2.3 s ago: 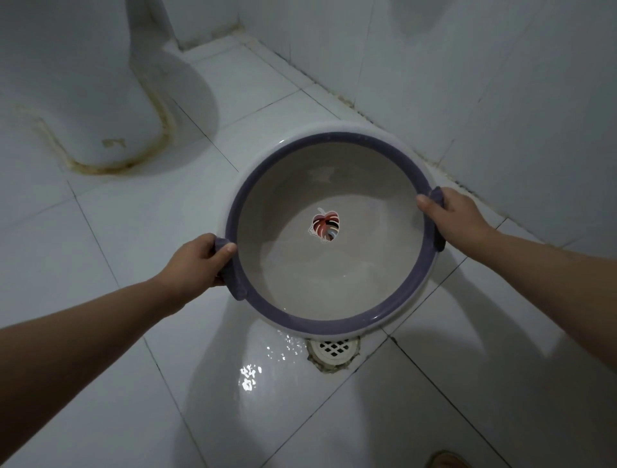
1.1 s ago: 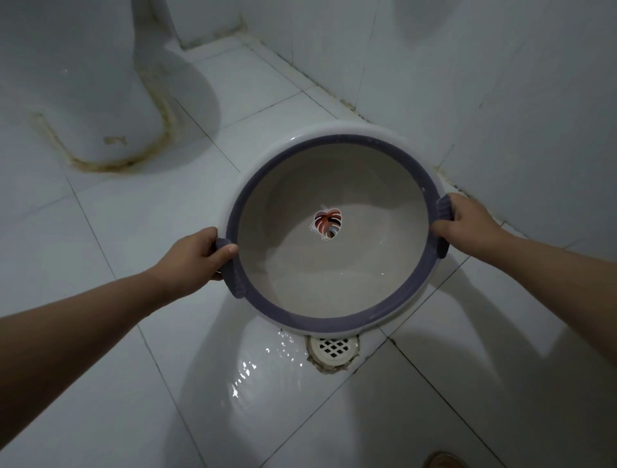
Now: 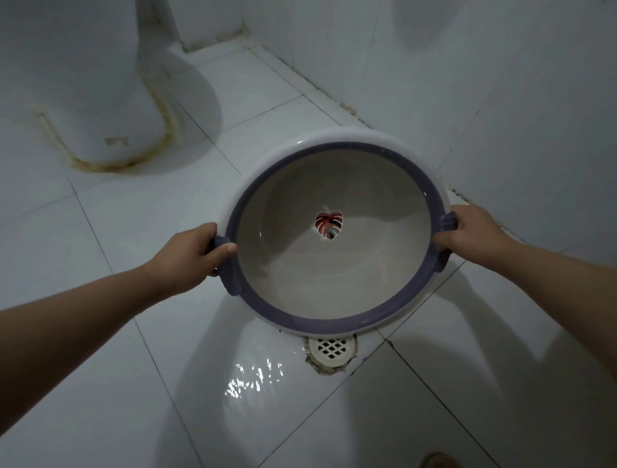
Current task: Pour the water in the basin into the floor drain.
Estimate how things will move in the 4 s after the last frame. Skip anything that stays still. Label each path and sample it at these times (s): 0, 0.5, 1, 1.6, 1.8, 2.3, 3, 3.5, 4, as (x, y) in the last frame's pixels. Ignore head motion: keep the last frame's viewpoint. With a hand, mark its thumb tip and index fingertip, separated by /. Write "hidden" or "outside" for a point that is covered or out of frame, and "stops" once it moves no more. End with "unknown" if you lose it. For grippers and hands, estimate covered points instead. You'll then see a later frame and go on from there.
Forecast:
white basin with purple rim: (335, 233) (336, 231) (337, 237) (337, 238) (337, 240) stops
left hand: (234, 242)/(218, 254) (236, 244)/(223, 253) (239, 257)/(234, 255) (241, 267)/(242, 260) (239, 270)/(238, 266) (241, 281)/(240, 277) (237, 297)/(239, 287) (234, 302)/(235, 291) (231, 310)/(236, 297)
right hand: (436, 243)/(445, 233) (440, 244)/(451, 239) (442, 250)/(447, 243) (443, 253)/(450, 247) (442, 255)/(446, 249) (450, 262)/(449, 253) (445, 276)/(444, 259) (446, 274)/(454, 263) (442, 275)/(454, 265)

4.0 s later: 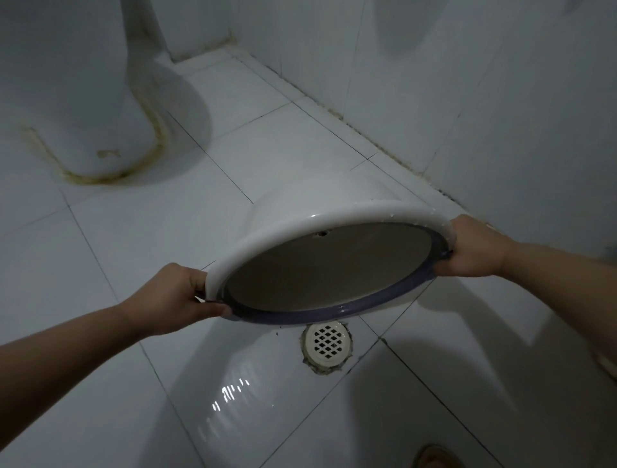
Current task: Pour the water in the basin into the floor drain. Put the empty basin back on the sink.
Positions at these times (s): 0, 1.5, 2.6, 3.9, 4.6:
white basin with purple rim: (330, 247) (313, 258) (232, 56) hidden hidden
left hand: (228, 315)/(232, 302) (207, 214)/(204, 216) outside unknown
right hand: (429, 273)/(440, 264) (396, 213)/(394, 200) (404, 11)/outside unknown

